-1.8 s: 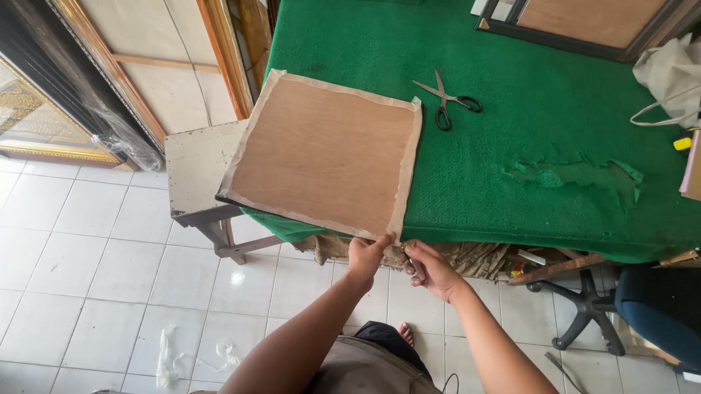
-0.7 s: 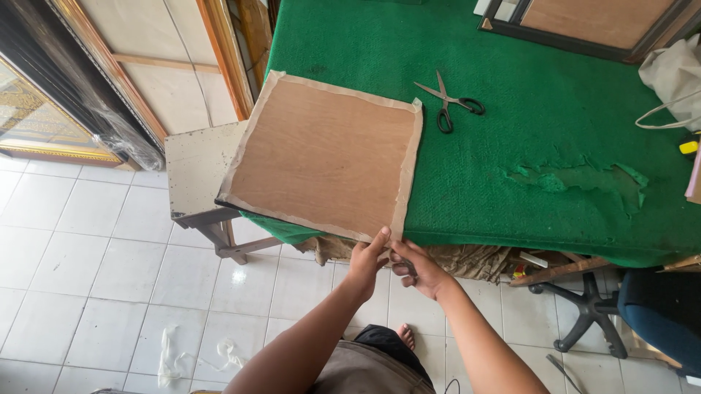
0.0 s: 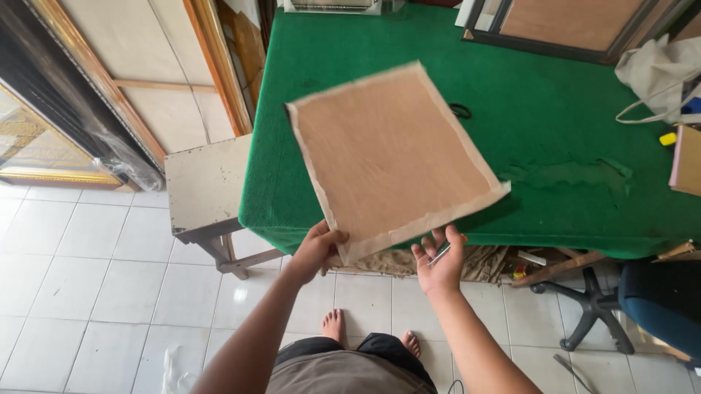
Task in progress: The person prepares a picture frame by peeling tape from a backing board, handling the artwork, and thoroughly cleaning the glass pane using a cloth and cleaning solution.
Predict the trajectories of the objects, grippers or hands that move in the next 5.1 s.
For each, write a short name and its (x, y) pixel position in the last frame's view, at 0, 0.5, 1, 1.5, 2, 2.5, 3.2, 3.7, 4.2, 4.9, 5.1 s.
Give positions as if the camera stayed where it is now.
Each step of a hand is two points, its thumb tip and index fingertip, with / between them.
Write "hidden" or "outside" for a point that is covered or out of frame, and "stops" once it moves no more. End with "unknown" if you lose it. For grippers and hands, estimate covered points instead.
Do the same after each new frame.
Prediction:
board with red rose embroidery on black fabric: (392, 161) (381, 165) (379, 163) (375, 164) (376, 162) (376, 165) (366, 164) stops
small metal stapler with orange tip: (442, 252) (406, 263) (361, 274) (381, 267) (377, 251) (385, 251) (397, 265) (395, 267) (401, 257) stops
left hand: (347, 234)/(347, 229) (334, 243)/(336, 244) (342, 228)/(337, 233) (373, 241)/(370, 251) (376, 234)/(373, 253) (364, 231)/(358, 243) (391, 233)/(386, 246) (382, 226)/(379, 246) stops
right hand: (447, 229)/(445, 222) (396, 252)/(399, 259) (355, 246)/(352, 254) (382, 244)/(379, 251) (373, 232)/(374, 243) (374, 239)/(379, 253) (400, 243)/(395, 249) (397, 243)/(394, 251) (396, 226)/(397, 241) (406, 231)/(396, 248) (409, 231)/(395, 254)

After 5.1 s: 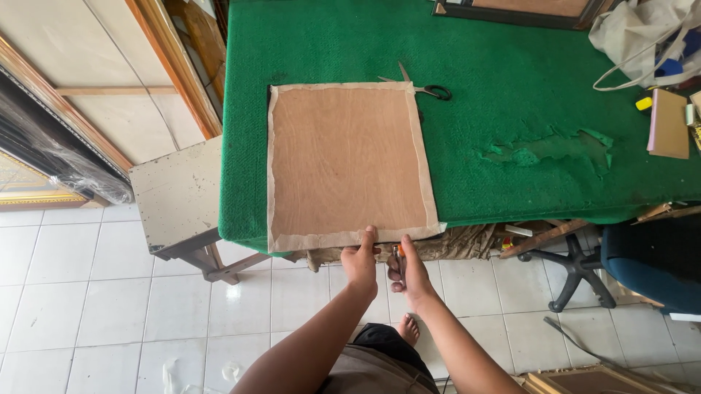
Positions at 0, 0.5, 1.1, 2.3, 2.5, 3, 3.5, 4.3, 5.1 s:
board with red rose embroidery on black fabric: (348, 163) (348, 163) (335, 162) stops
small metal stapler with orange tip: (400, 260) (392, 255) (418, 265) (423, 254) (424, 251) (438, 259) (424, 258) (420, 261) (439, 256)
left hand: (372, 227)/(370, 247) (374, 225)/(372, 246) (343, 228)/(343, 240) (397, 243)/(395, 249) (409, 245)/(399, 248) (404, 247)/(397, 251) (407, 249)/(397, 254) (412, 236)/(417, 254) (411, 248)/(403, 253)
right hand: (403, 232)/(391, 256) (391, 224)/(388, 245) (393, 264)/(404, 264) (406, 247)/(408, 239) (407, 246)/(410, 232) (432, 242)/(427, 241) (413, 241)/(409, 252) (404, 241)/(408, 254) (432, 235)/(429, 250)

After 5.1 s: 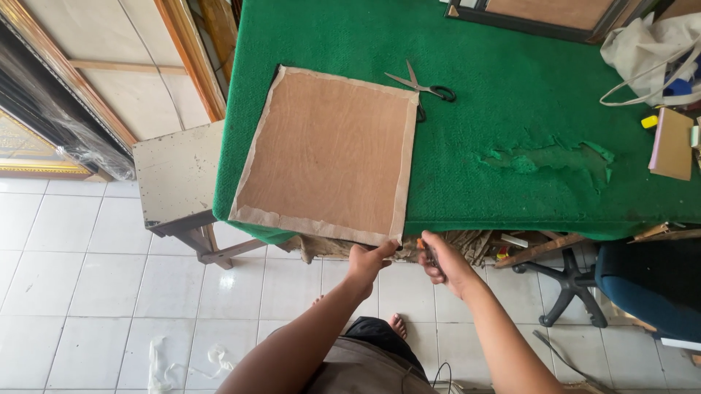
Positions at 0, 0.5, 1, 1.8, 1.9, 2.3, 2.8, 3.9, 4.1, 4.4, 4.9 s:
board with red rose embroidery on black fabric: (331, 152) (327, 152) (327, 152) (330, 153) (329, 153) (330, 150) (331, 147) (374, 163) (371, 162) (371, 163) (368, 158)
small metal stapler with orange tip: (426, 252) (426, 253) (419, 257) (424, 271) (416, 268) (410, 257) (400, 253) (429, 253) (393, 255) (381, 267) (379, 251)
left hand: (399, 242)/(392, 247) (414, 253)/(407, 263) (413, 253)/(410, 259) (403, 242)/(388, 251) (399, 240)/(384, 248) (388, 226)/(375, 244) (398, 228)/(397, 240) (287, 222)/(304, 229) (321, 258)/(332, 251) (371, 240)/(364, 241) (371, 227)/(369, 240)
right hand: (421, 231)/(417, 245) (424, 238)/(420, 245) (417, 255)/(412, 248) (420, 254)/(412, 263) (412, 251)/(405, 261) (394, 234)/(394, 242) (391, 234)/(395, 240) (402, 236)/(407, 241) (380, 249)/(382, 252) (381, 241)/(374, 245) (375, 226)/(374, 236)

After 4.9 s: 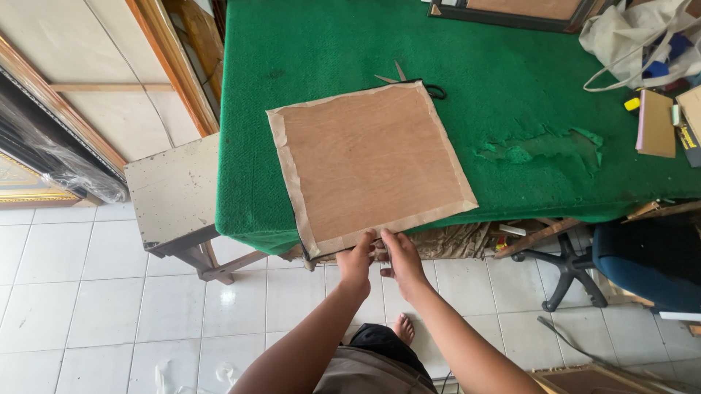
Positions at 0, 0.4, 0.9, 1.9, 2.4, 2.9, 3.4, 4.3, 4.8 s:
small metal stapler with orange tip: (387, 255) (385, 252) (403, 253) (462, 241) (462, 250) (455, 251) (452, 246) (489, 229) (572, 157)
left hand: (377, 232)/(375, 245) (375, 230)/(372, 242) (364, 228)/(357, 242) (454, 242)/(439, 241) (453, 228)/(451, 237) (460, 232)/(455, 236) (455, 235)/(450, 236) (479, 266)/(467, 260) (512, 236)/(526, 202)
right hand: (381, 230)/(381, 241) (379, 221)/(381, 236) (390, 245)/(391, 244) (461, 226)/(463, 233) (481, 224)/(476, 244) (475, 229)/(469, 241) (464, 226)/(460, 234) (511, 232)/(495, 222) (586, 163)/(605, 142)

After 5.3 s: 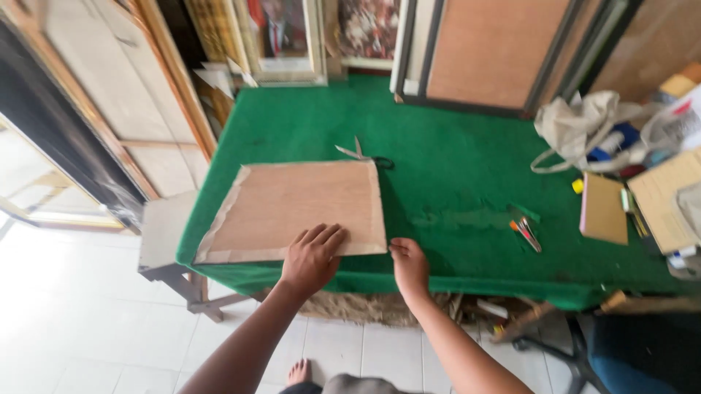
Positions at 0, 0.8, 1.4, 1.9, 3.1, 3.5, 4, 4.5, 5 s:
board with red rose embroidery on black fabric: (301, 210) (310, 196) (255, 193) (259, 188) (258, 184) (269, 199) (262, 175) (257, 91) (263, 99)
left hand: (334, 255)/(346, 231) (221, 135)/(232, 148) (252, 181)/(247, 160) (239, 154)/(235, 140) (243, 162)/(239, 147) (196, 187)/(190, 187) (176, 143)/(178, 147) (173, 112)/(198, 124) (173, 79)/(188, 110)
right hand: (393, 248)/(392, 240) (376, 177)/(384, 177) (255, 188)/(268, 163) (251, 163)/(265, 146) (243, 165)/(253, 150) (313, 173)/(327, 165) (314, 143)/(325, 148) (321, 118)/(314, 119) (329, 84)/(346, 73)

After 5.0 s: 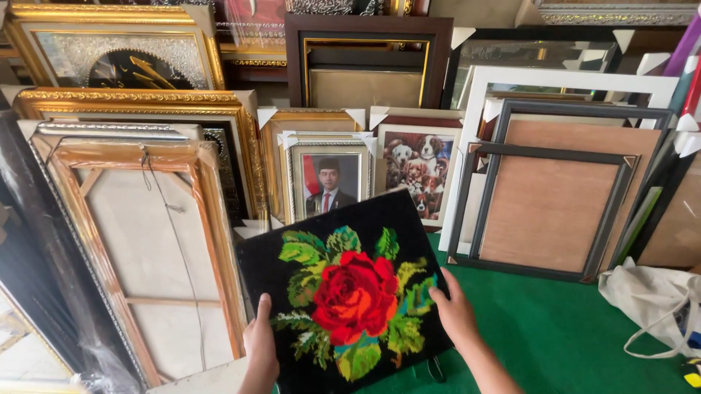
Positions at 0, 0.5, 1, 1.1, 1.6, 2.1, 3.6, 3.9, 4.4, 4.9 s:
board with red rose embroidery on black fabric: (348, 298) (398, 292) (429, 308) (434, 307) (470, 253) (545, 225) (572, 211) (567, 214) (601, 224) (601, 245)
black picture frame with glass pane: (540, 211) (540, 211) (540, 211) (540, 211) (540, 211) (540, 211) (543, 168) (554, 167) (635, 64) (502, 196)
left hand: (264, 295)/(267, 322) (329, 267)/(308, 284) (363, 266)/(352, 282) (366, 268)/(347, 287) (395, 241)/(394, 257) (479, 204)/(463, 218) (550, 195)/(534, 173) (543, 201)/(528, 181) (544, 176)/(518, 161) (426, 212)/(408, 235)
right hand: (435, 290)/(444, 271) (484, 305)/(487, 301) (526, 333)/(534, 334) (533, 328)/(537, 326) (557, 220)/(551, 218) (608, 208)/(605, 207) (561, 162)/(559, 146) (584, 140)/(577, 122) outside (556, 113)/(558, 89)

